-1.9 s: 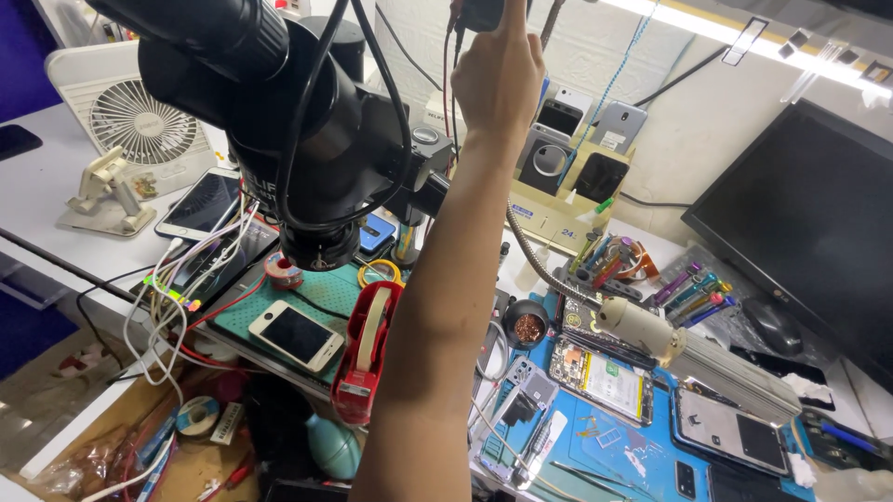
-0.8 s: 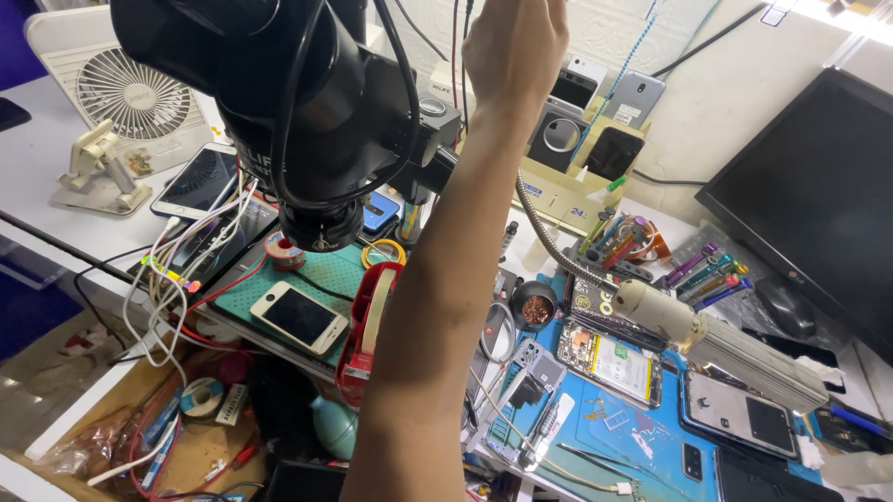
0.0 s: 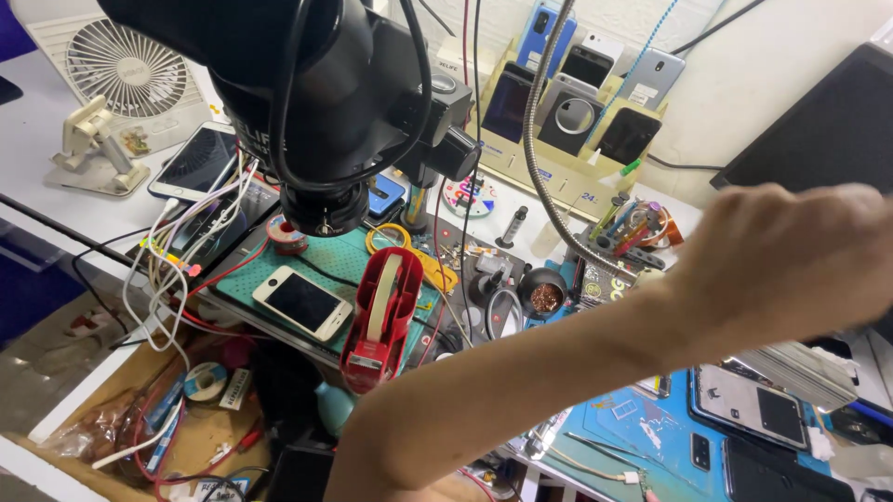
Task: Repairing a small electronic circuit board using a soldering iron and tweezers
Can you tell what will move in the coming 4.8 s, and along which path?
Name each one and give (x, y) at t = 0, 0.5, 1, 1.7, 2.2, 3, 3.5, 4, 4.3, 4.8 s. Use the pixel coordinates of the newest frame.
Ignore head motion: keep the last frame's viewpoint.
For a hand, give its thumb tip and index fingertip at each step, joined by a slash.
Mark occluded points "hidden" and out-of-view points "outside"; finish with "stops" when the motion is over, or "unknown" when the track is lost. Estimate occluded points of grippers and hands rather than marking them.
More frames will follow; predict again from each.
left hand: (845, 245)/(849, 257) outside outside outside outside outside outside outside/(687, 488) outside/(678, 501) outside

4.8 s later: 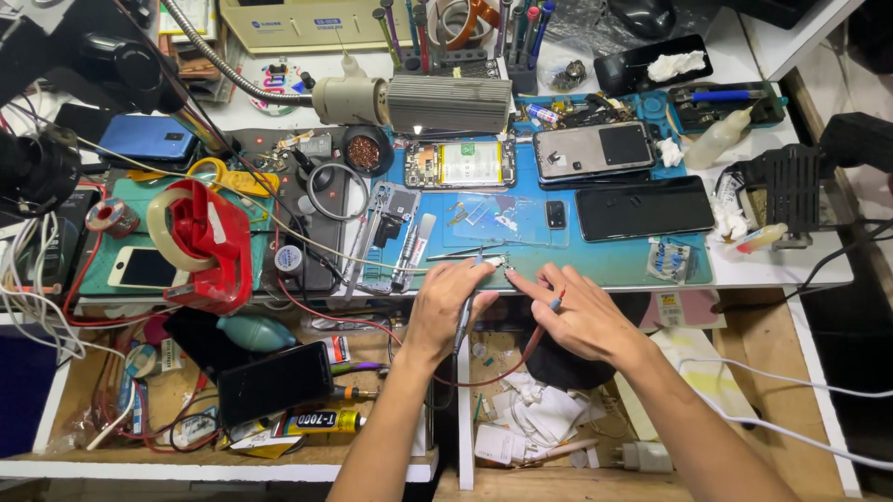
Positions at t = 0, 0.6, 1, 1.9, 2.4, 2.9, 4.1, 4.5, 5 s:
red multimeter probe: (550, 312) (543, 308) (543, 309) (571, 314) (570, 347) (574, 323) (565, 321) stops
black multimeter probe: (465, 310) (458, 301) stops
left hand: (496, 293)/(496, 268) (482, 284)/(484, 257) stops
right hand: (538, 310)/(507, 278) (530, 305)/(505, 274) (531, 306)/(507, 277) (565, 335)/(574, 327) (538, 342)/(546, 326) (546, 301)/(545, 298) (544, 303)/(540, 295) (541, 303)/(538, 297) (547, 306)/(540, 304)

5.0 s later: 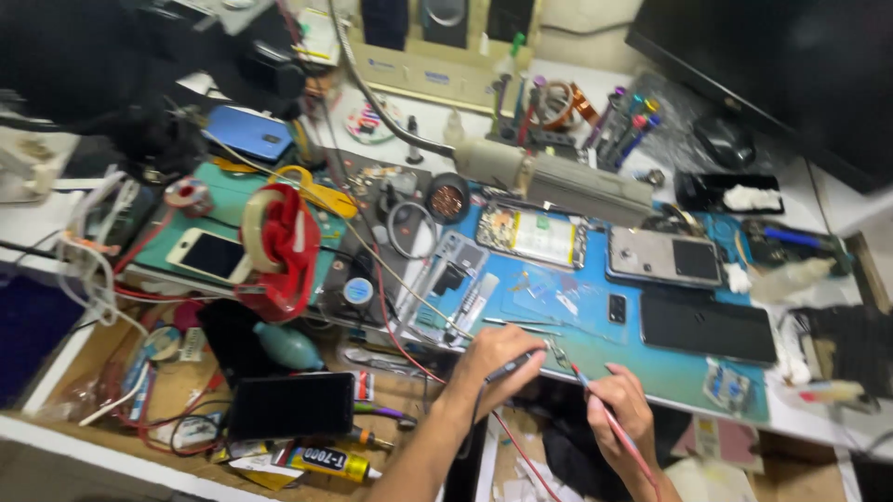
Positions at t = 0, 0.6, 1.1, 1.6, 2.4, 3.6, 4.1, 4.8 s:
red multimeter probe: (611, 418) (608, 408) (604, 399) (601, 398) (604, 411) (608, 404) (607, 393) (595, 369)
right hand: (596, 396)/(590, 392) (598, 393)/(593, 387) (602, 388)/(596, 383) (598, 390)/(591, 386) (586, 390)/(585, 381) (598, 389)/(592, 381) (604, 385)/(599, 377) (609, 376)/(603, 365)

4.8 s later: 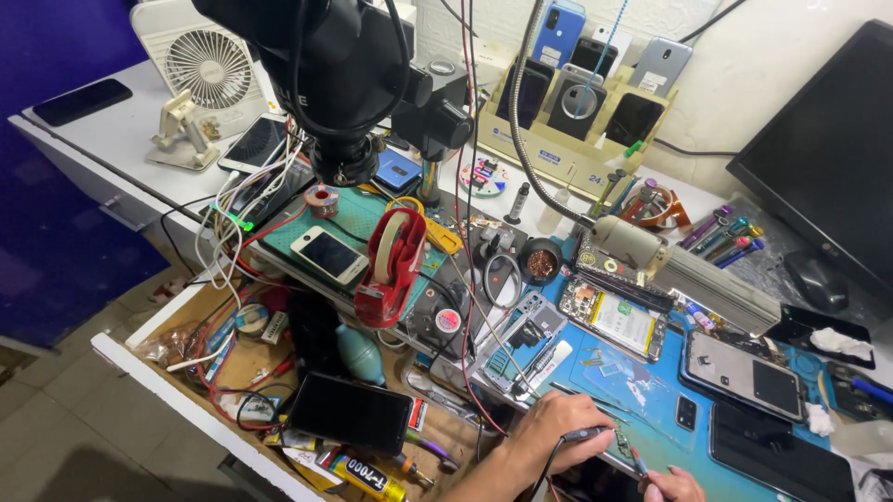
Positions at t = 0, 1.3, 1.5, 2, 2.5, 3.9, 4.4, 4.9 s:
red multimeter probe: (642, 471) outside outside outside outside hidden outside outside

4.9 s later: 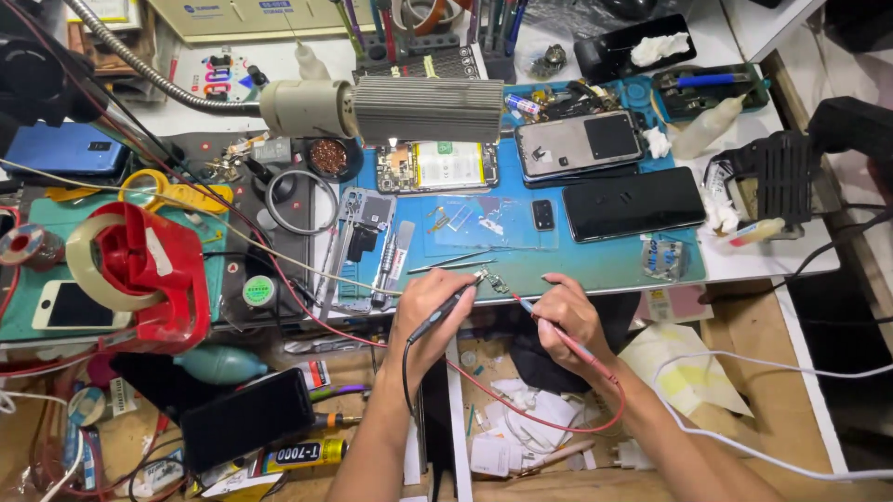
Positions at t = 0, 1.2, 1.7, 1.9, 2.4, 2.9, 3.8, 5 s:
red multimeter probe: (561, 335) (565, 322) (565, 297) (559, 283) (557, 291) (563, 312) (573, 312) hidden
black multimeter probe: (444, 310) (433, 323) (427, 322) (426, 323) (422, 327) (424, 323) (441, 319) outside
left hand: (474, 292)/(479, 281) (471, 296)/(476, 286) (465, 295)/(471, 286) (463, 298)/(470, 286) (461, 299)/(469, 290) (463, 297)/(467, 288) (474, 289)/(479, 278) (388, 497)/(396, 489)
right hand: (541, 317)/(535, 315) (541, 314)/(534, 316) (547, 302)/(540, 302) (552, 295)/(545, 294) (546, 299)/(537, 298) (538, 312)/(531, 309) (547, 302)/(543, 291) (500, 328)/(488, 299)

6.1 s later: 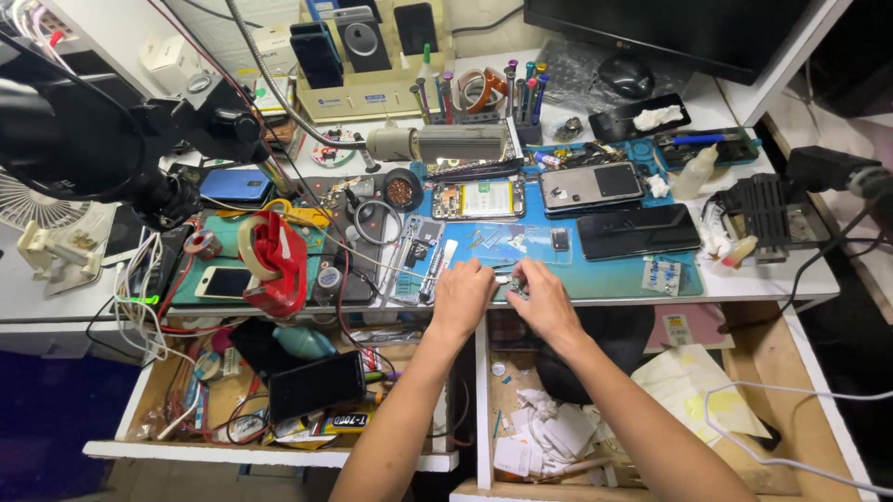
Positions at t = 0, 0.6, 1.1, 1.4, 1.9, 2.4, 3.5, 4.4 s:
white USB charging cable: (363, 258) (365, 284) (349, 288) (335, 287) (139, 160) (155, 435) (193, 348) hidden
small circuit board: (516, 283) (499, 310) (504, 344) (531, 317) (550, 337) (537, 351) (522, 342) (523, 347)
left hand: (495, 284)/(488, 281) (484, 315)/(483, 310) (492, 336)/(491, 334) (484, 297)/(477, 306) (45, 174)/(28, 160) (124, 482)/(125, 471) (529, 358)/(527, 355) (525, 359)/(521, 348)
right hand: (508, 297)/(516, 278) (496, 301)/(499, 320) (500, 321)/(504, 342) (536, 296)/(541, 312) (548, 306)/(547, 324) (535, 321)/(535, 338) (524, 340)/(526, 354) (526, 343)/(533, 364)

